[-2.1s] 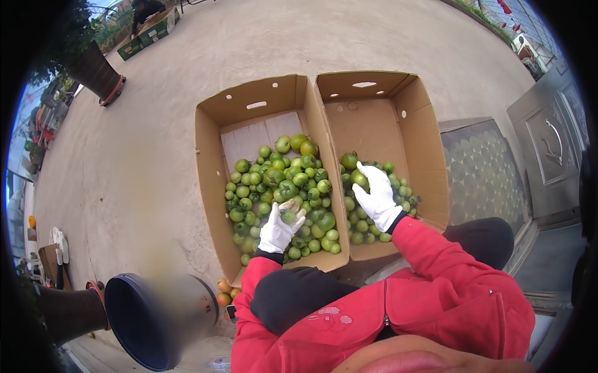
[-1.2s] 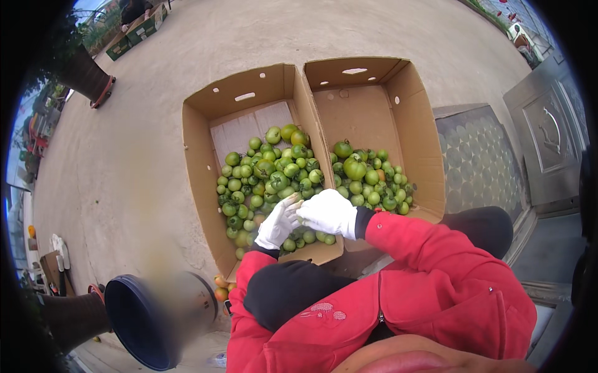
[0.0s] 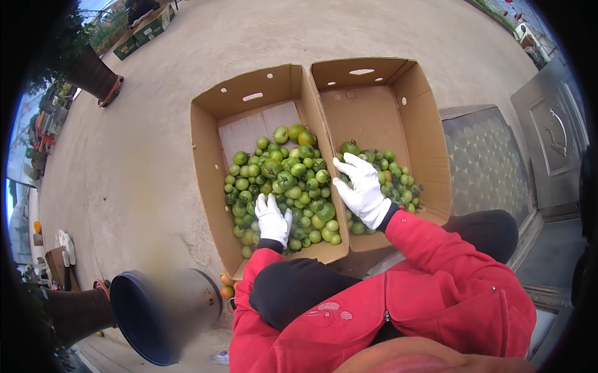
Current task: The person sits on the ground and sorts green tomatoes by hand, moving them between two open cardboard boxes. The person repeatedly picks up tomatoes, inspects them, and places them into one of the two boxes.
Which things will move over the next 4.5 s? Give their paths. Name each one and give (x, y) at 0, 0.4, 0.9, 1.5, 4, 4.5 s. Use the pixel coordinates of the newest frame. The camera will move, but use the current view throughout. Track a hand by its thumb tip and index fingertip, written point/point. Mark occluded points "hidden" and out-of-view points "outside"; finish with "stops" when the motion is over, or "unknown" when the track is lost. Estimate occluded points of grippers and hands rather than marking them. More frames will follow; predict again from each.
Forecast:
left hand: (287, 211)/(270, 194) (304, 215)/(295, 202) (317, 232)/(303, 216) (293, 201)/(312, 196) (313, 230)/(311, 198) (315, 235)/(310, 217)
right hand: (341, 179)/(342, 159) (311, 215)/(310, 209) (311, 214)/(310, 206) (312, 228)/(299, 201) (335, 187)/(335, 162) (311, 214)/(301, 195)

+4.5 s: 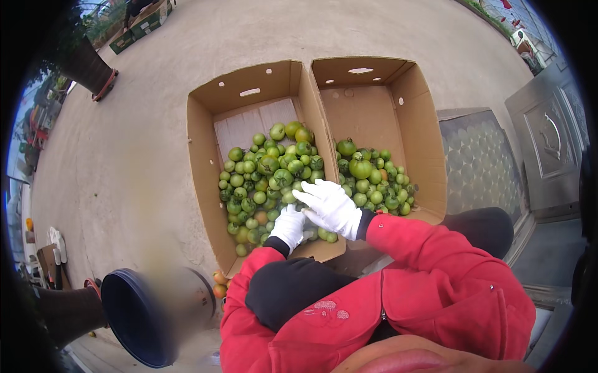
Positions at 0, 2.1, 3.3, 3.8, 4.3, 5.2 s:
left hand: (307, 234)/(303, 216) (286, 201)/(283, 186) (311, 215)/(307, 204) (269, 191)/(282, 185) (280, 199)/(298, 186) (304, 236)/(287, 206)
right hand: (306, 212)/(295, 193) (301, 220)/(294, 206) (312, 212)/(293, 198) (320, 199)/(312, 178) (300, 218)/(288, 203) (343, 177)/(344, 154)

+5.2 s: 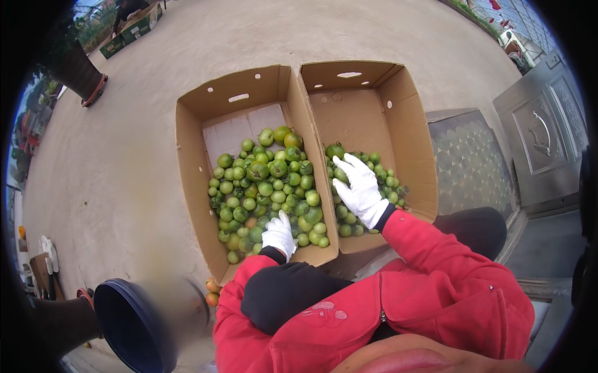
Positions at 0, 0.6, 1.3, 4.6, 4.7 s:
left hand: (297, 241)/(279, 211) (289, 217)/(294, 212) (275, 204)/(284, 191) (260, 198)/(270, 189) (262, 198)/(272, 189)
right hand: (335, 182)/(335, 158) (298, 228)/(284, 201) (319, 194)/(314, 171) (331, 177)/(340, 148) (330, 178)/(338, 150)

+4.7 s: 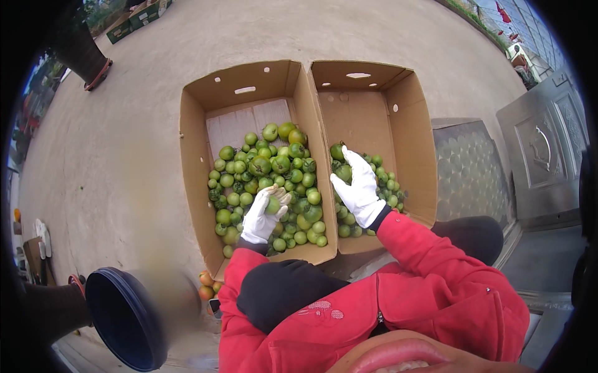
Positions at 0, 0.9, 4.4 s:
green tomato: (271, 205) (300, 208) hidden
left hand: (263, 193)/(273, 184) (244, 193)/(227, 184) (249, 194)/(269, 194)
right hand: (333, 177)/(343, 150) (294, 217)/(287, 191) (290, 216)/(279, 179)

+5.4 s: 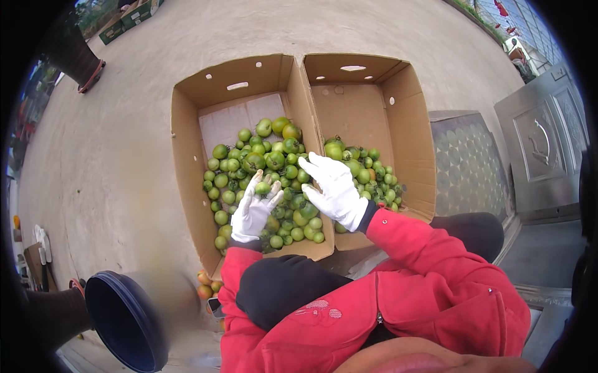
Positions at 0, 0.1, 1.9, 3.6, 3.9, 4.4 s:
green tomato with dark shoulders: hidden hidden hidden (280, 198) (290, 196) (345, 166)
left hand: (248, 190)/(261, 172) (250, 191)/(265, 172) (242, 206)/(226, 207) (251, 194)/(264, 185) (256, 195)/(271, 186) (254, 188)/(261, 180)
right hand: (314, 181)/(313, 153) (301, 192)/(295, 165) (298, 190)/(291, 173) (286, 211)/(274, 178) (288, 208)/(282, 176) (338, 173)/(347, 144)

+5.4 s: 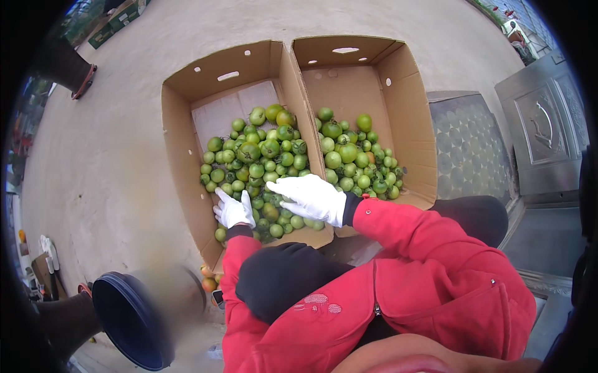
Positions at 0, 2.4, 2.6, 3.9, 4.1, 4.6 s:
orange-green tomato: hidden hidden hidden (281, 189) (296, 178) (335, 149)
left hand: (240, 191)/(213, 188) (252, 188)/(223, 178) (260, 197)/(225, 184) (268, 181)/(270, 184) (277, 190)/(284, 190) (243, 176)/(248, 169)
right hand: (284, 204)/(270, 186) (286, 209)/(272, 190) (293, 197)/(282, 171) (291, 200)/(280, 170) (292, 209)/(276, 178) (323, 155)/(330, 123)

